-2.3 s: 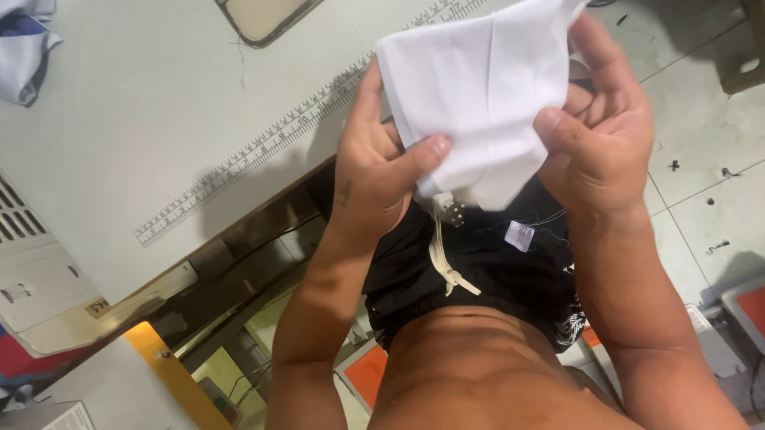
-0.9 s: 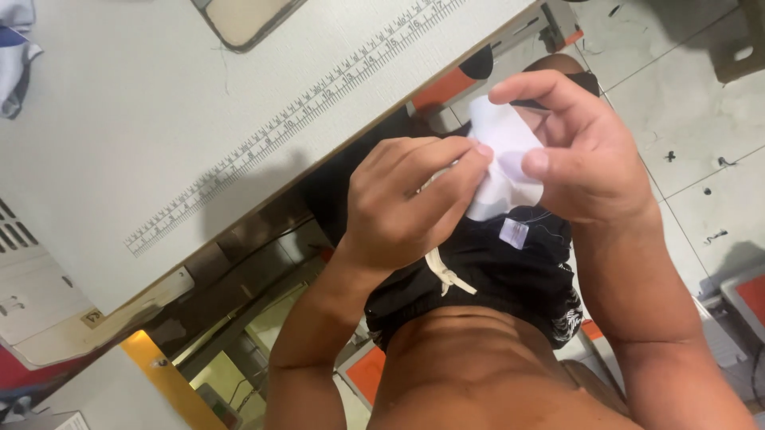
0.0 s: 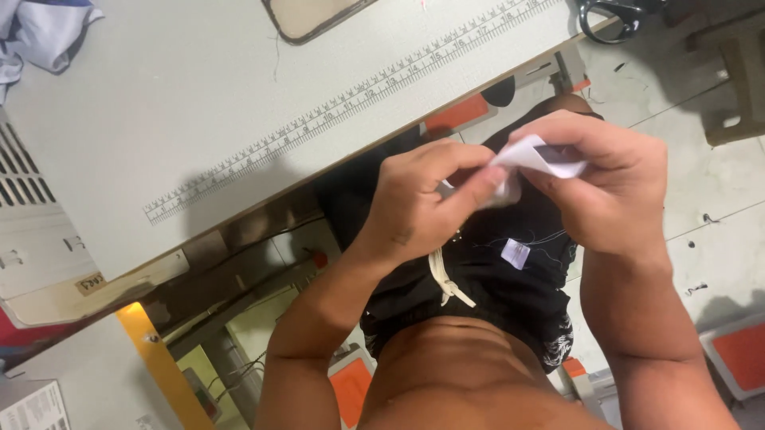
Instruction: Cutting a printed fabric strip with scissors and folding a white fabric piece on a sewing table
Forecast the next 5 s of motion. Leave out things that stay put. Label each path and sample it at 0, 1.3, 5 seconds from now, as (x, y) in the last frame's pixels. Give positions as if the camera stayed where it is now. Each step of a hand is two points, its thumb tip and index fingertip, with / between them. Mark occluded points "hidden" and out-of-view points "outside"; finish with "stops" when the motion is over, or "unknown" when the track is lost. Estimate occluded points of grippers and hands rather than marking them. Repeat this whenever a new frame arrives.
white fabric piece: (524, 161) (498, 158) (402, 117)
left hand: (499, 175)/(493, 165) (484, 162)/(496, 132) (447, 212)/(446, 228)

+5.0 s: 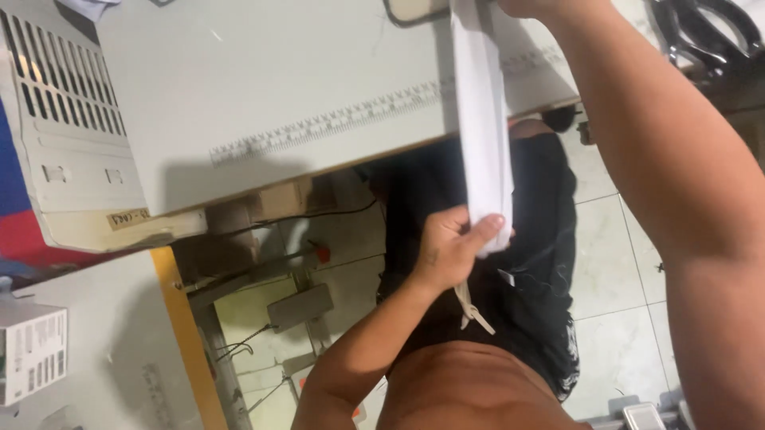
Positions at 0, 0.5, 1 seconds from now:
white fabric piece: (482, 119) (475, 79) (467, 36)
left hand: (507, 219)/(501, 235) (434, 103)/(428, 65) (437, 34)/outside

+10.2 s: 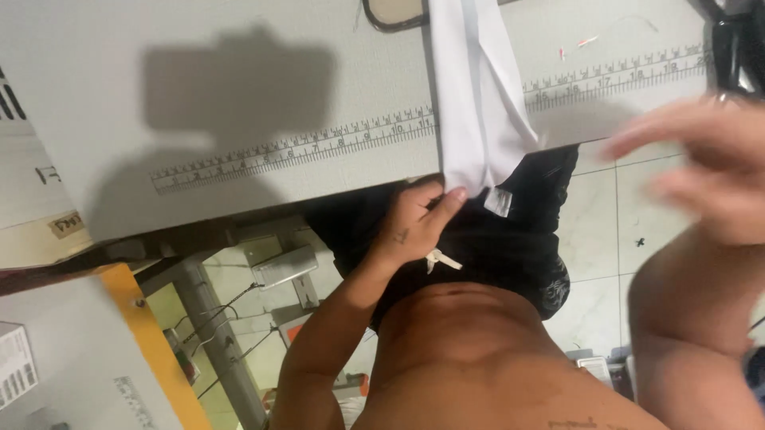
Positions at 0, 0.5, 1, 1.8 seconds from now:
white fabric piece: (478, 90) (480, 119) (474, 139) (475, 83)
left hand: (464, 195)/(466, 207) (475, 225)/(475, 235) (481, 250)/(482, 257) (441, 55)/(437, 3)
right hand: (589, 215)/(561, 172) (507, 160)/(510, 181) (478, 171)/(491, 185) (460, 205)/(461, 198)

